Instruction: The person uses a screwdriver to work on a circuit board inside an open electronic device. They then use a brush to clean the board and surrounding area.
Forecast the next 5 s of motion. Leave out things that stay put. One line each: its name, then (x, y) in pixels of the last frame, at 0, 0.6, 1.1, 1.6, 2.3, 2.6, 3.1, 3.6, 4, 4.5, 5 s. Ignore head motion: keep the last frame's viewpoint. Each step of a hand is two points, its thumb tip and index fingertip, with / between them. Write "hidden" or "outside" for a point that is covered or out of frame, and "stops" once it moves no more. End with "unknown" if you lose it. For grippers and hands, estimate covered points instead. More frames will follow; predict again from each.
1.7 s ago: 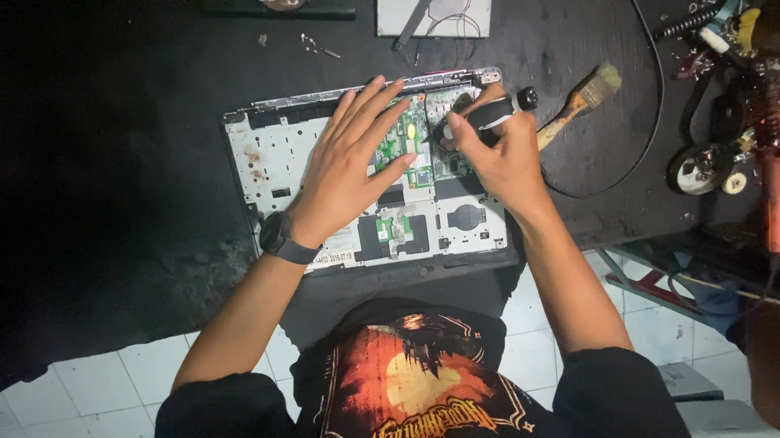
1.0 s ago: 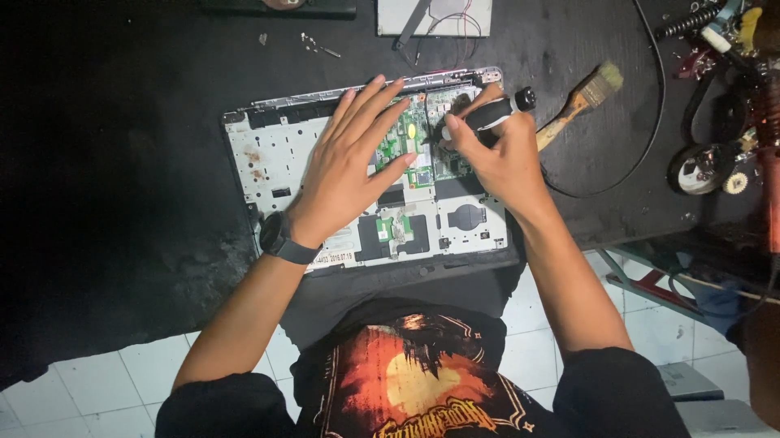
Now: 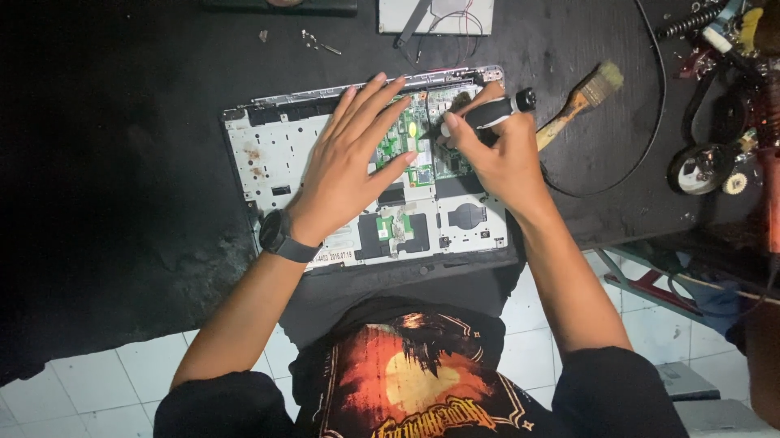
black and white screwdriver: (485, 116) (487, 114) (487, 114) (486, 116) (487, 115) (500, 108) (509, 102) stops
left hand: (415, 152)/(413, 97) (415, 151)/(413, 97) (415, 151)/(413, 97) (415, 152)/(412, 98) (415, 151)/(412, 97) (415, 153)/(429, 126) (421, 162)/(411, 164) (412, 112)/(421, 99) (369, 85)/(382, 76) (245, 58)/(267, 74) (387, 105)/(382, 91)
right hand: (447, 115)/(448, 137) (450, 113)/(452, 129) (451, 115)/(453, 131) (449, 114)/(446, 137) (450, 115)/(458, 137) (468, 105)/(479, 116) (479, 96)/(483, 107) (485, 96)/(490, 106) stops

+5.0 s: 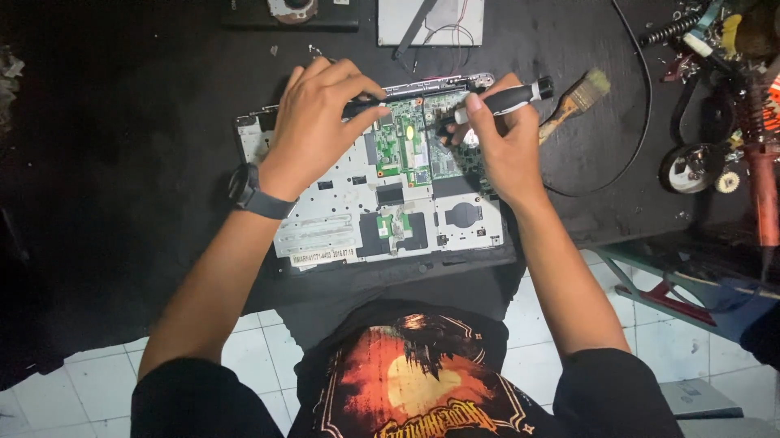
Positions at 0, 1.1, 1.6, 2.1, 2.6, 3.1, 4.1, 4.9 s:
black and white screwdriver: (497, 102) (502, 101) (506, 102) (501, 102) (499, 103) (505, 102) (575, 200) (602, 216)
left hand: (385, 109)/(380, 97) (398, 172)/(398, 114) (397, 166)/(399, 112) (381, 177)/(359, 108) (382, 173)/(358, 104) (383, 174)/(361, 107) (383, 175)/(370, 121) (383, 182)/(366, 127)
right hand: (471, 98)/(478, 110) (474, 94)/(480, 106) (479, 92)/(486, 108) (479, 93)/(483, 104) (476, 93)/(482, 106) (482, 92)/(487, 109) (561, 188)/(634, 171) (578, 200)/(679, 201)

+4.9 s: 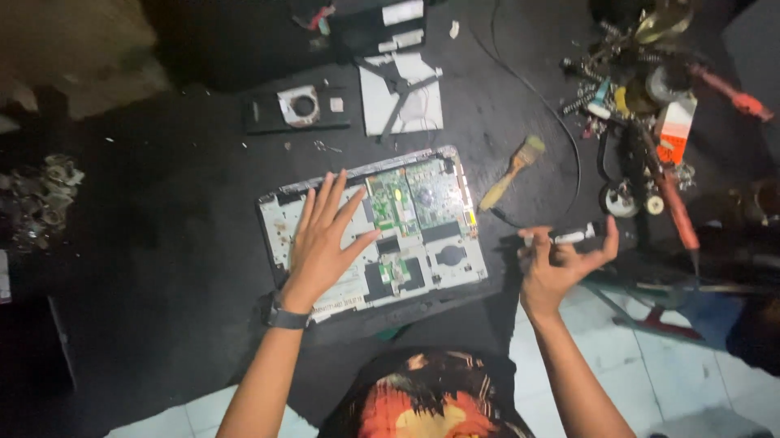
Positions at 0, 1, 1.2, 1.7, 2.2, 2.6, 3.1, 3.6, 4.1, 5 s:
black and white screwdriver: (561, 240) (499, 235) (492, 219) (393, 152) (538, 221) (519, 234) (494, 223) (480, 209) stops
wooden-handled paintbrush: (513, 172) (513, 172) (513, 172) (513, 172) (513, 172) (513, 172) (513, 172) (512, 175) (422, 195) (433, 185)
left hand: (383, 233)/(365, 192) (390, 254)/(375, 209) (391, 250)/(372, 206) (388, 248)/(371, 203) (388, 249)/(371, 205) (389, 252)/(373, 207) (405, 178)/(407, 161) (367, 232)/(354, 192) (370, 230)/(362, 191) (370, 229)/(363, 192)
right hand: (538, 229)/(611, 220) (474, 232)/(541, 212) (471, 218)/(543, 200) (378, 163)/(419, 119) (534, 205)/(593, 190) (515, 228)/(554, 195) (488, 233)/(489, 186) (522, 181)/(516, 173) (411, 210)/(420, 205) (425, 186)/(422, 188)

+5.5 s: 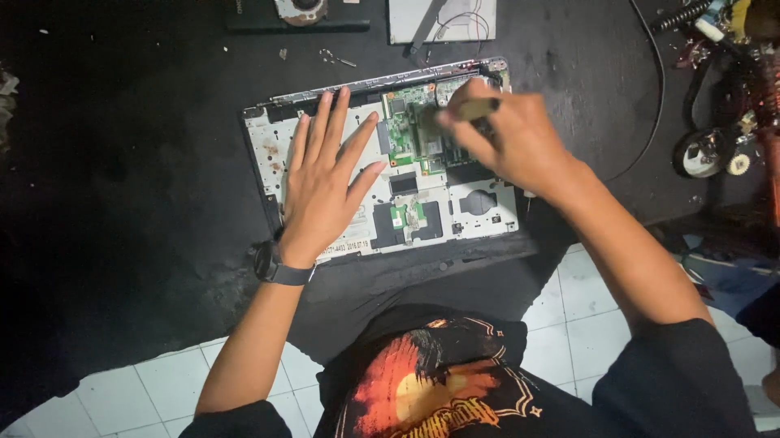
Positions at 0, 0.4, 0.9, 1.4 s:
wooden-handled paintbrush: (457, 114) (434, 144) (447, 109) (454, 127)
right hand: (446, 119)/(454, 120) (416, 158)/(432, 153) (427, 109)/(444, 132) (435, 124)/(445, 148)

